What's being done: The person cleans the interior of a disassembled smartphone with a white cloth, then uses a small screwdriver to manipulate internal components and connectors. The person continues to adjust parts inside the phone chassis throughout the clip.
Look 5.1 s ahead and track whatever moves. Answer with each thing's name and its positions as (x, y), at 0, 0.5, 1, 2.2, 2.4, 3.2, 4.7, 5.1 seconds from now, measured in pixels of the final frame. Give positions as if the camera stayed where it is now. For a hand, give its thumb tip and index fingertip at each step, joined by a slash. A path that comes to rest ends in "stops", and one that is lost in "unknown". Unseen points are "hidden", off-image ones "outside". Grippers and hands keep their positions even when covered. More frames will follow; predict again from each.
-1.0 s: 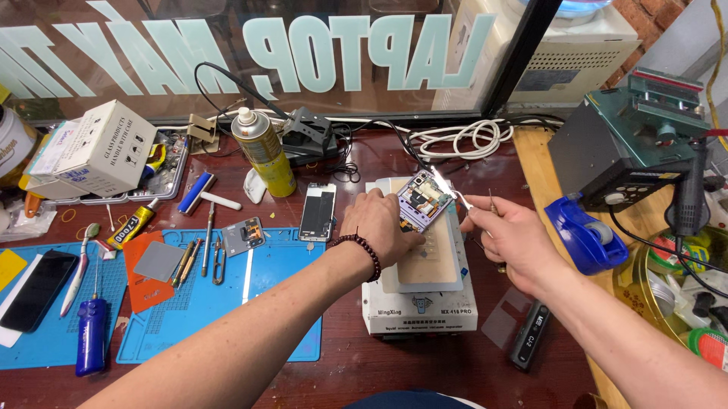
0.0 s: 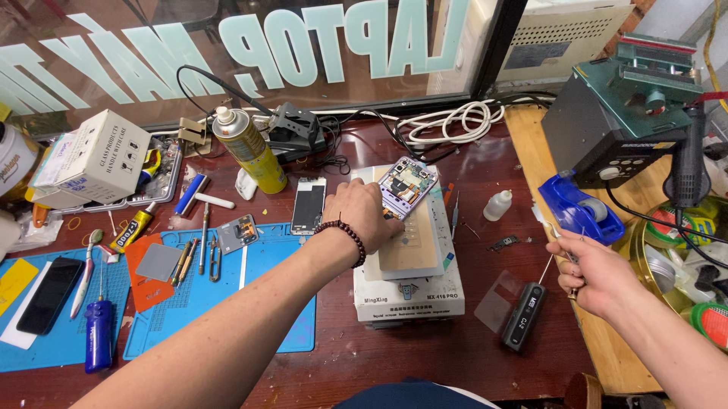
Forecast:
opened purple flip phone: (400, 193) (399, 193) (397, 202) (391, 202) (392, 202) (391, 203) (383, 199) (389, 221)
small brass screwdriver: (577, 270) (562, 273) (508, 185) (467, 223) (467, 224) (466, 225) (472, 222) (506, 158)
metal tweezers: hidden hidden hidden hidden (332, 255) (333, 252) (325, 219) (328, 203)
left hand: (399, 231)/(372, 207) (399, 228)/(371, 205) (414, 180)/(410, 190) (355, 210)/(348, 222) (353, 210)/(346, 221) (358, 209)/(353, 221) (347, 204)/(348, 207) (352, 204)/(348, 209)
right hand: (563, 238)/(555, 232) (544, 235)/(540, 237) (474, 184)/(469, 172) (441, 216)/(442, 219) (438, 217)/(440, 221) (439, 215)/(440, 223) (450, 215)/(446, 223) (479, 171)/(478, 172)

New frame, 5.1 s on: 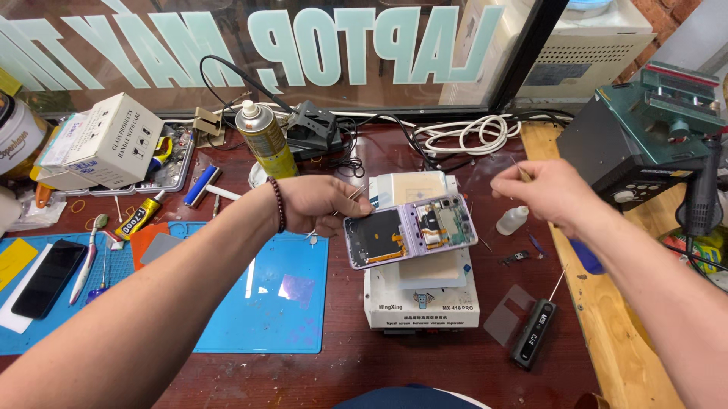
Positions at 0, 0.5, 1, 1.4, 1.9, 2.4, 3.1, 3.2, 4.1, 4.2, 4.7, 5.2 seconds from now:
opened purple flip phone: (409, 231) (430, 258) (433, 232) (422, 223) stops
small brass screwdriver: (523, 175) (470, 193) (479, 205) (477, 231) (476, 197) (531, 161) (449, 161) (441, 160) (432, 160) (423, 167) (413, 165) (404, 164)
metal tweezers: (344, 207) (387, 196) (366, 146) (368, 184) (345, 221) (368, 187) hidden hidden hidden hidden hidden hidden
left hand: (367, 210)/(363, 214) (395, 216)/(394, 220) (394, 159)/(382, 172) (385, 187)/(383, 196) (356, 190)/(356, 195) (376, 192)/(369, 188) (373, 167)/(373, 163) (379, 170)/(377, 163) (403, 192)/(399, 175) stops
right hand: (495, 186)/(493, 187) (429, 210)/(425, 219) (445, 206)/(443, 207) (443, 208)/(446, 209) (464, 187)/(462, 173) (516, 166)/(507, 165) (444, 160)/(451, 144) (436, 160)/(443, 142) (419, 162)/(434, 156) (413, 157)/(432, 154) (408, 156)/(405, 150) (405, 159)/(396, 152)

